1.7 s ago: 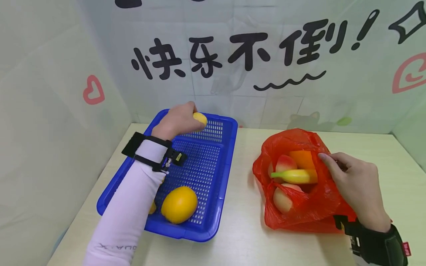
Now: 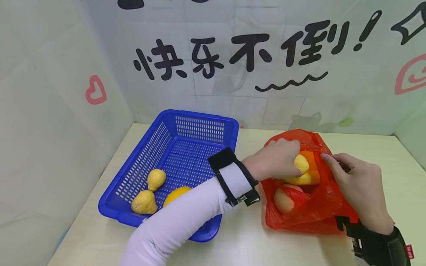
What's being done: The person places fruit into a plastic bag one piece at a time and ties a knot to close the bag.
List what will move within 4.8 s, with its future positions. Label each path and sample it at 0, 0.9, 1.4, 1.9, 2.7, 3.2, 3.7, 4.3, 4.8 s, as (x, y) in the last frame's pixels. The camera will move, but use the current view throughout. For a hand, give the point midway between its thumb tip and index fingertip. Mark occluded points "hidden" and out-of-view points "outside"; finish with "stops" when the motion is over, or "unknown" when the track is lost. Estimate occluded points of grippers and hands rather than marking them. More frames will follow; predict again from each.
left hand: (291, 164) (302, 159) (301, 163) (302, 165) (303, 168) (304, 169) (275, 159) (217, 169) (199, 187)

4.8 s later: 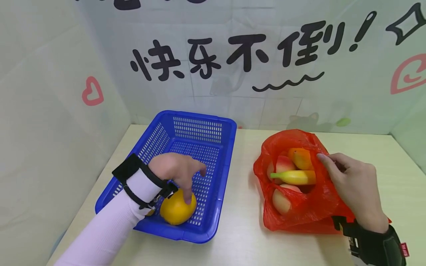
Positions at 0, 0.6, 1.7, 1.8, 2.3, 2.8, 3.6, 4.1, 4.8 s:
large yellow orange: (178, 208) (180, 209) (186, 179) (189, 172) (216, 151) (268, 164) (304, 173) (309, 178) (307, 177)
left hand: (197, 187) (190, 205) (191, 175) (193, 168) (218, 147) (266, 160) (299, 170) (305, 174) (305, 173)

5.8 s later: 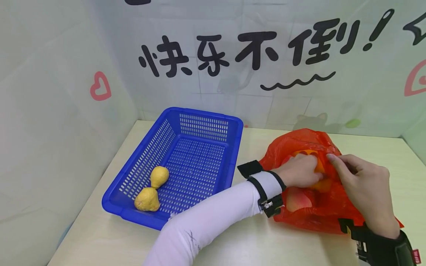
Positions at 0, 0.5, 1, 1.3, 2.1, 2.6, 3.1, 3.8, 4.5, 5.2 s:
small yellow pear: (160, 177) (160, 177) (160, 177) (160, 177) (160, 177) (160, 177) (160, 177) (161, 179) (177, 159) (234, 140)
left hand: (312, 174) (312, 176) (307, 175) (291, 161) (217, 139) (180, 149) (169, 164) (168, 173) (182, 153) (236, 139)

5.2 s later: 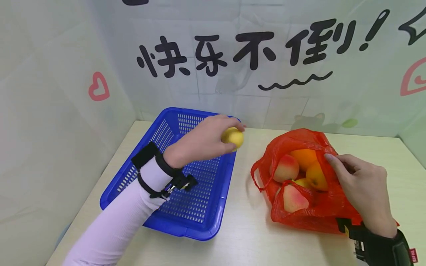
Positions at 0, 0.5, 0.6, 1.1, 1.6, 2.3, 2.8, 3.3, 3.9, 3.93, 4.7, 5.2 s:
small yellow pear: (233, 138) (273, 153) (280, 156) (300, 168) (306, 171) (308, 173) (307, 174) (305, 172) (300, 173) stops
left hand: (235, 138) (275, 153) (281, 156) (299, 168) (305, 172) (303, 171) (303, 172) (302, 173) (271, 157) (269, 157) (206, 160) (179, 181)

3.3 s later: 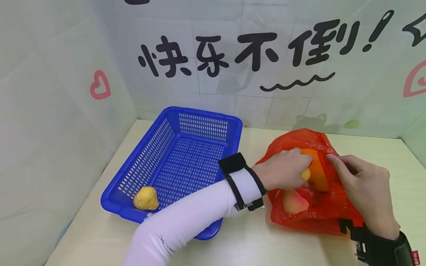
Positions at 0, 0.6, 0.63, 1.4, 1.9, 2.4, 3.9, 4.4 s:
bumpy yellow pear: (146, 199) (146, 199) (146, 199) (146, 199) (146, 199) (150, 209) (167, 192) (189, 170)
left hand: (302, 175) (271, 159) (268, 158) (206, 160) (179, 181) (161, 193) (171, 185) (192, 162)

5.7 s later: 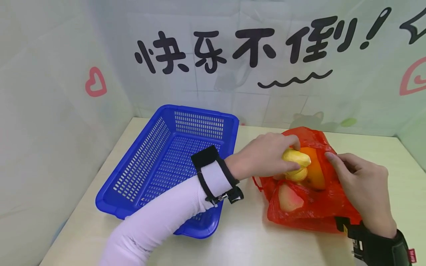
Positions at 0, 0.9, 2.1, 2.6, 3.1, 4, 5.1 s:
bumpy yellow pear: (296, 159) (323, 174) (314, 188) (314, 188) (314, 188) hidden hidden
red plastic bag: (305, 182) (308, 181) (308, 182) (308, 181) (306, 181) (310, 177) (324, 172)
left hand: (293, 158) (317, 174) (302, 169) (255, 177) (254, 157) (244, 160) (246, 158)
right hand: (320, 157) (326, 156) (326, 159) (324, 158) (321, 160) (286, 189) unknown

